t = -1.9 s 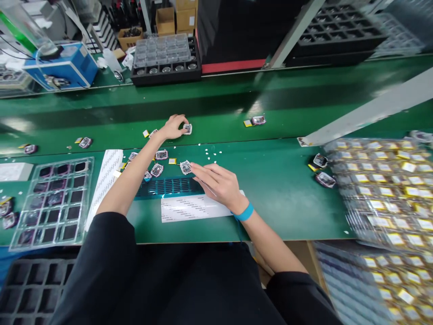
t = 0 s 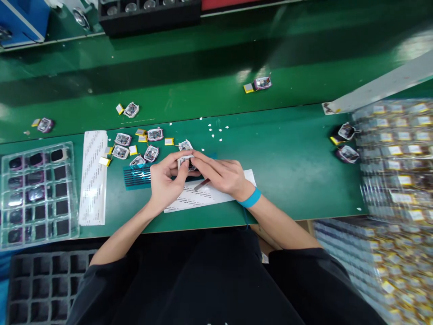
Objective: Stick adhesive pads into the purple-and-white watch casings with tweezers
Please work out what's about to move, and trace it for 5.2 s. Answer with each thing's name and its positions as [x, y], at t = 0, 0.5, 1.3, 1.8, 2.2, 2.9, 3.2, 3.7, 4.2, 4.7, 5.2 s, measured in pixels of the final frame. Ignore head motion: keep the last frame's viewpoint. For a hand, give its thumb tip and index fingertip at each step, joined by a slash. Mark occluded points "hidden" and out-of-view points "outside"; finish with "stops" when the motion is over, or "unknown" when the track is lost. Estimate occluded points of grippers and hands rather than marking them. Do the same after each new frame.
purple-and-white watch casing with battery: [186, 162] [184, 165] [188, 167] [189, 167] [191, 166] [191, 170] [198, 170] [203, 208] [204, 208] [203, 205] [212, 195]
metal tweezers: [204, 182] [211, 175] [209, 171] [210, 175] [204, 177] [210, 159] [220, 154] [248, 195] [245, 199] [252, 196] [254, 196]
left hand: [192, 161]/[194, 153] [192, 158]/[190, 158] [194, 161]/[190, 162] [194, 162]/[189, 161] [195, 163]/[193, 161] [197, 166]/[190, 166] [204, 173]/[201, 164] [205, 209]/[213, 203] [203, 209]/[212, 203] [204, 206]/[213, 201] [219, 208]/[224, 187]
right hand: [198, 171]/[188, 161] [200, 163]/[191, 162] [214, 156]/[191, 149] [206, 162]/[192, 160] [206, 162]/[196, 160] [191, 164]/[193, 166] [204, 153]/[202, 167] [237, 189]/[227, 196] [233, 196]/[227, 200] [247, 191]/[237, 197] [243, 190]/[229, 196]

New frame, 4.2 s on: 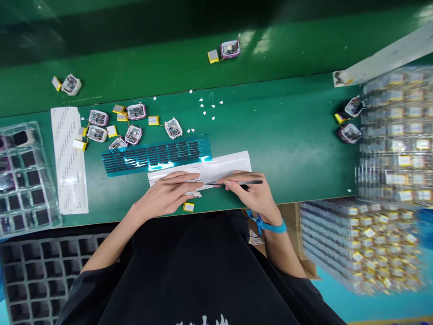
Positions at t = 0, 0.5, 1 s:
purple-and-white watch casing with battery: [192, 193] [190, 191] [198, 181]
metal tweezers: [234, 183] [242, 180] [243, 181]
left hand: [191, 195]/[201, 188] [191, 192]/[200, 186] [205, 194]/[211, 171]
right hand: [222, 181]/[216, 184] [236, 175]/[226, 181] [231, 174]/[216, 181]

